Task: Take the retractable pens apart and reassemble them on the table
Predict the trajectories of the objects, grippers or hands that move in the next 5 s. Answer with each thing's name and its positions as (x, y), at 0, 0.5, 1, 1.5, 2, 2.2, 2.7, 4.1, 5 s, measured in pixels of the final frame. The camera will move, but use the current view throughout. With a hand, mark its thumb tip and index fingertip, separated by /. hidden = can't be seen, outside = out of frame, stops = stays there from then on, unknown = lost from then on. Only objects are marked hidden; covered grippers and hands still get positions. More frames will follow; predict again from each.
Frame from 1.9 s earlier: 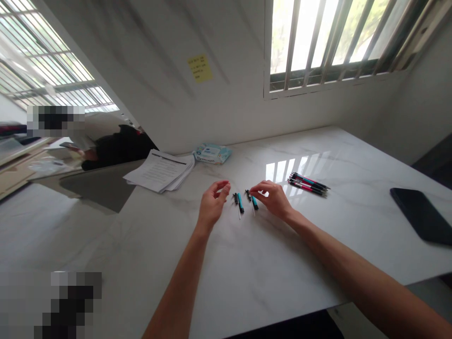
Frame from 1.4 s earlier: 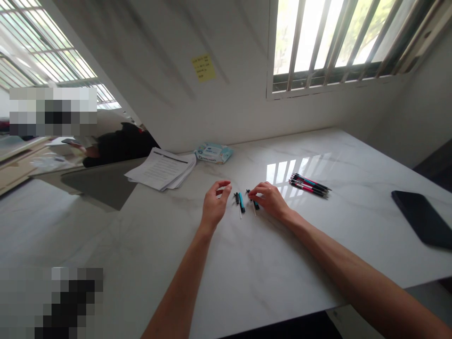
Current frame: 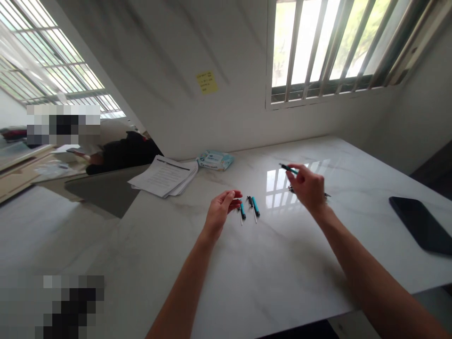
teal retractable pen: (292, 170) (237, 201) (248, 205) (248, 202) (248, 203) (247, 202) (248, 203) (227, 200) (249, 204)
black pen grip section: hidden hidden hidden hidden hidden hidden hidden (229, 185) (247, 191)
left hand: (235, 193)/(240, 194) (241, 198)/(243, 197) (254, 207)/(257, 203) (250, 204)/(251, 215) (250, 204)/(250, 213) (249, 203)/(247, 214) (250, 204)/(249, 215) (230, 194)/(234, 196) (254, 205)/(253, 214)
right hand: (289, 173)/(288, 167) (250, 208)/(246, 207) (260, 191)/(269, 205) (258, 194)/(262, 203) (258, 194)/(256, 198) (258, 195)/(254, 190) (259, 197)/(257, 189) (263, 195)/(256, 192) (252, 192)/(268, 203)

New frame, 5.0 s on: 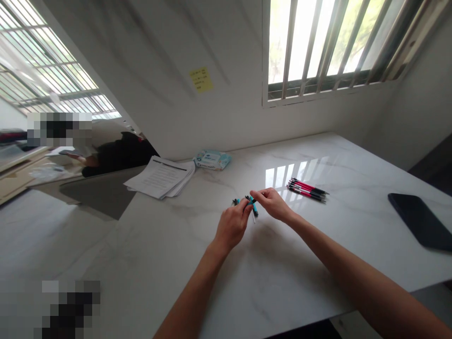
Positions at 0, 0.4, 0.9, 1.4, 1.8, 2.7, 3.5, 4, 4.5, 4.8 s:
teal retractable pen: (246, 204) (246, 200) (248, 199) (248, 200) (249, 200) (249, 203) (235, 202) (236, 202) (239, 204) (244, 203)
black pen grip section: (244, 190) (252, 193) (253, 191) (253, 193) (254, 193) (276, 170) (273, 201) (262, 195) stops
thin pen refill: hidden hidden hidden hidden hidden (259, 193) (236, 183) (238, 183) (242, 185) (252, 194)
left hand: (252, 205)/(251, 214) (248, 202)/(248, 213) (249, 200)/(250, 212) (250, 200)/(252, 212) (250, 201)/(252, 212) (254, 203)/(257, 211) (238, 193)/(242, 198) (238, 194)/(242, 198) (242, 195)/(246, 204) (250, 199)/(251, 211)
right hand: (249, 192)/(267, 203) (250, 196)/(253, 199) (254, 195)/(252, 183) (256, 192)/(253, 181) (258, 192)/(253, 180) (280, 169)/(278, 155) (275, 209)/(267, 200) (267, 202)/(255, 183) (255, 193)/(251, 189) (250, 199)/(249, 201)

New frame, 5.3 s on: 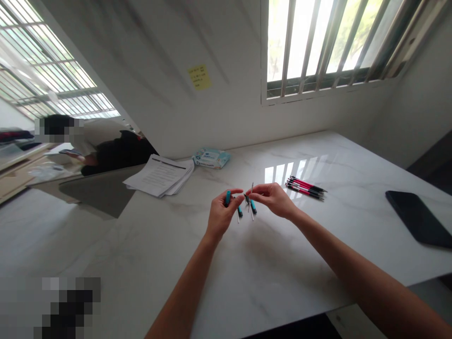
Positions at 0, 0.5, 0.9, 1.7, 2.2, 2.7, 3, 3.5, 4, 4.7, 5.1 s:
thin pen refill: (251, 195) (255, 207) (271, 206) hidden hidden hidden (266, 208) (266, 208) (265, 206) hidden hidden
left hand: (245, 196)/(243, 193) (237, 192)/(235, 192) (241, 194)/(239, 196) (248, 199)/(248, 204) (240, 194)/(238, 200) (239, 194)/(237, 200) (238, 194)/(237, 200) (238, 194)/(237, 199) (230, 190)/(235, 193) (231, 191)/(236, 192) (234, 191)/(237, 188)
right hand: (249, 196)/(247, 197) (252, 204)/(249, 200) (267, 199)/(267, 188) (247, 206)/(245, 201) (256, 197)/(253, 193) (260, 198)/(255, 194) (265, 201)/(270, 203) (268, 207)/(270, 209) (269, 207)/(269, 208) (257, 201)/(253, 191) (252, 196)/(250, 193)

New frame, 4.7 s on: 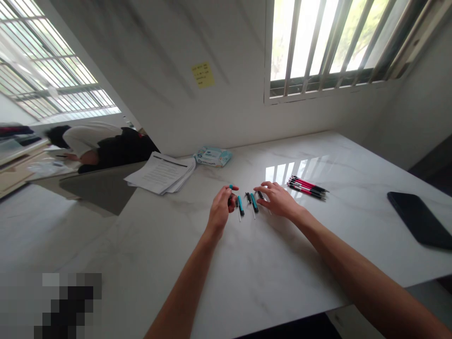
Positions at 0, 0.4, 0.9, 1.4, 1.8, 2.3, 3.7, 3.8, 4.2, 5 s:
teal retractable pen: (231, 191) (233, 189) (237, 194) (254, 185) (261, 177) (273, 189) (276, 195) (272, 197) (267, 201) (267, 203)
left hand: (233, 189)/(238, 190) (237, 190)/(239, 187) (240, 190)/(234, 182) (246, 194)/(242, 190) (246, 194)/(243, 192) (244, 195)/(241, 193) (244, 195)/(240, 193) (244, 195)/(239, 193) (245, 195)/(242, 194) (253, 200)/(252, 199)
right hand: (258, 200)/(255, 190) (254, 195)/(252, 192) (238, 216)/(242, 206) (261, 181)/(259, 179) (268, 176)/(267, 174) (276, 199)/(276, 197) (276, 195)/(274, 193) (272, 196)/(270, 195) (268, 198)/(265, 198) (251, 200)/(250, 197)

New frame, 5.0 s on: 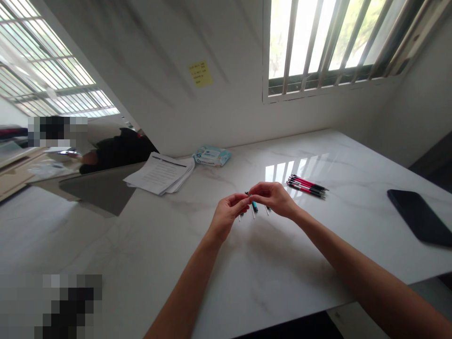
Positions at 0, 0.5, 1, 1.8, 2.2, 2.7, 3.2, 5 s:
red retractable pen: (309, 183) (309, 183) (309, 183) (304, 180) (304, 181) (265, 185) (240, 207) (243, 203)
left hand: (252, 200)/(251, 199) (247, 196)/(245, 193) (246, 198)/(245, 195) (245, 198)/(245, 195) (244, 197)/(244, 195) (239, 191)/(250, 194) (246, 197)/(253, 200) (249, 199)/(252, 206)
right hand: (249, 199)/(249, 197) (262, 189)/(260, 189) (262, 198)/(259, 200) (304, 178)/(301, 175) (305, 177)/(303, 175) (267, 185)/(261, 175) (256, 188)/(264, 195) (301, 187)/(294, 179)

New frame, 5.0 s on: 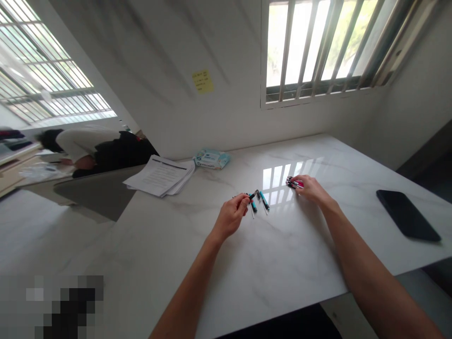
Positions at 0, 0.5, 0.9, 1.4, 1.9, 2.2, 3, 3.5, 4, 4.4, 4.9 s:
bunch of retractable pens: (298, 185) (306, 177) (310, 185) stops
right hand: (298, 188)/(291, 181) (301, 176)/(302, 172) (258, 195)/(266, 205) (260, 194)/(260, 194) (274, 191)/(270, 191) (270, 188)/(266, 187) (251, 193)/(257, 206) (251, 197)/(257, 204) (255, 196)/(249, 189) (258, 195)/(252, 178) (259, 194)/(254, 180)

